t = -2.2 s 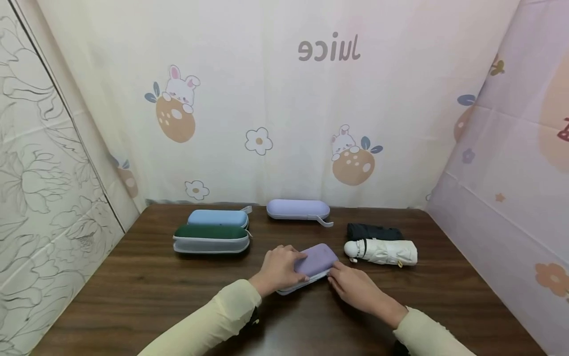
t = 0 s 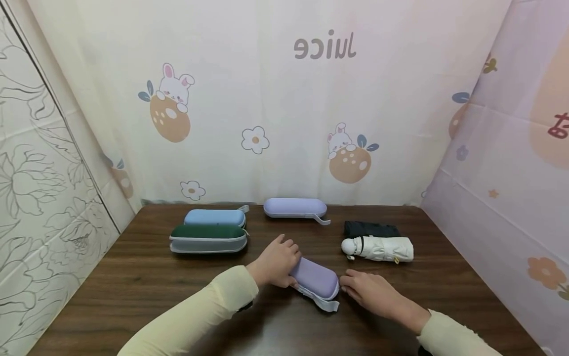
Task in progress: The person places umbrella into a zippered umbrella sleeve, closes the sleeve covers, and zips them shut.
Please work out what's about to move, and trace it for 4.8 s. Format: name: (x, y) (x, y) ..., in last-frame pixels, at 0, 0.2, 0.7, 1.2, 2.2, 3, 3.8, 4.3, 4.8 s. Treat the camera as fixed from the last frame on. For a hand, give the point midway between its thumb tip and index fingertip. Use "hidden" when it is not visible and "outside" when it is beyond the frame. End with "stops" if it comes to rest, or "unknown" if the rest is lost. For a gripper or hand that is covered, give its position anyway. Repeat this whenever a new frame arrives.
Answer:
mauve purple zippered case: (308, 275) (306, 273) (304, 273) (303, 273) (304, 264) (300, 226) (296, 228) stops
left hand: (307, 273) (307, 273) (308, 275) (297, 274) (283, 264) (283, 230) (280, 234) (273, 224) (228, 231)
right hand: (353, 293) (351, 295) (341, 301) (345, 285) (340, 267) (331, 230) (327, 233) (333, 226) (366, 230)

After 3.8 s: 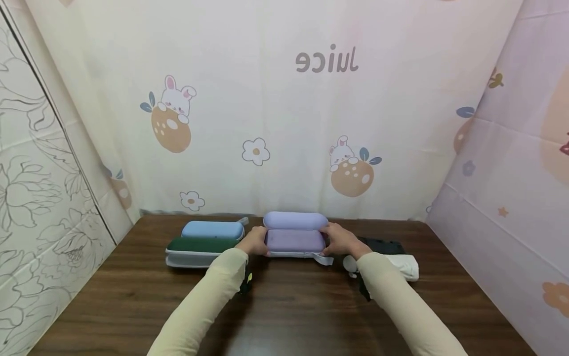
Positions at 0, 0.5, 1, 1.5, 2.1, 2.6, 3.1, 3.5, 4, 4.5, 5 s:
dark green zippered case: (204, 251) (204, 251) (204, 251) (206, 253) (205, 256) (210, 258) (240, 260) (272, 269) (293, 274) stops
left hand: (279, 247) (272, 237) (225, 244) (209, 254) (208, 257) (214, 253) (242, 249) (277, 257) (297, 260) stops
right hand: (327, 247) (333, 240) (368, 245) (395, 269) stops

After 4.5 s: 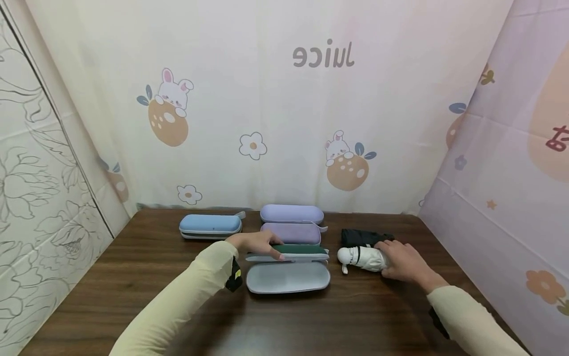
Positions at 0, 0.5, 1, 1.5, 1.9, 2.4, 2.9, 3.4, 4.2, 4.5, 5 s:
dark green zippered case: (288, 266) (286, 266) (289, 269) (296, 269) (298, 269) (301, 269) (302, 268) (302, 270) (305, 282) stops
white folded umbrella: (373, 259) (371, 261) (356, 267) (337, 269) (325, 271) (306, 276) (303, 278) (304, 282) hidden hidden hidden
left hand: (293, 254) (291, 253) (295, 252) (301, 252) (304, 252) (307, 252) (309, 255) (309, 254) (316, 278) (317, 287) (314, 285)
right hand: (389, 261) (387, 263) (372, 268) (353, 271) (340, 273) (322, 275) (318, 278) (342, 263) (335, 275) (335, 281) (336, 284)

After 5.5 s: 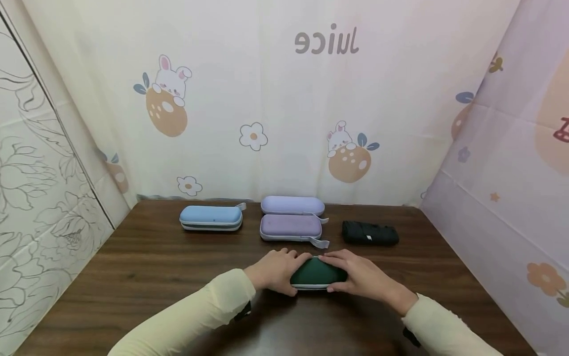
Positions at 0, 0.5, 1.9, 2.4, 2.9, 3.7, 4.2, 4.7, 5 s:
dark green zippered case: (308, 274) (303, 273) (303, 272) (301, 276) (301, 272) (302, 278) (298, 283) (289, 283) (284, 282)
left hand: (314, 275) (314, 255) (278, 258) (266, 268) (267, 280) (276, 270) (277, 264) (276, 270) (271, 278)
right hand: (332, 275) (329, 274) (325, 273) (325, 275) (324, 271) (319, 270) (307, 280) (299, 283) (298, 278)

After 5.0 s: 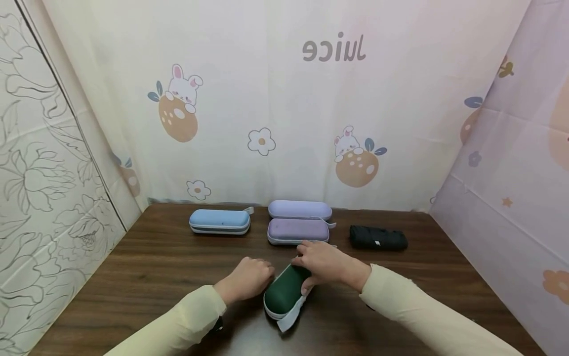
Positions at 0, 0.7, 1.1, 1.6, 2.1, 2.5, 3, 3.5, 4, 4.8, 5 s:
dark green zippered case: (292, 285) (298, 277) (300, 273) (302, 271) (303, 271) (305, 272) (305, 264) (303, 252) stops
left hand: (278, 280) (266, 281) (265, 285) (276, 290) (277, 289) (278, 271) (280, 262) (280, 251) (280, 250) (227, 218) (225, 218)
right hand: (305, 281) (314, 273) (314, 271) (314, 272) (319, 271) (343, 274) (343, 267) (340, 256) (340, 255) (385, 236) (389, 239)

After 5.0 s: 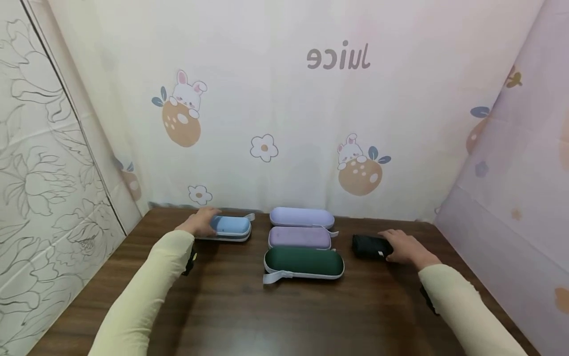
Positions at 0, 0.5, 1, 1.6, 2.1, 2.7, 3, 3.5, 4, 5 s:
light blue zippered case: (221, 227) (220, 229) (220, 231) (220, 234) (258, 258) (296, 294) stops
black folded umbrella: (381, 248) (381, 248) (381, 248) (381, 248) (381, 248) (381, 248) (381, 248) (380, 248) (384, 254) (383, 302)
left hand: (226, 224) (227, 229) (226, 228) (230, 226) (268, 247) (307, 281) (310, 286) (310, 281) stops
right hand: (392, 249) (390, 252) (387, 251) (387, 251) (387, 251) (388, 250) (387, 250) (388, 249) (389, 255) (388, 302)

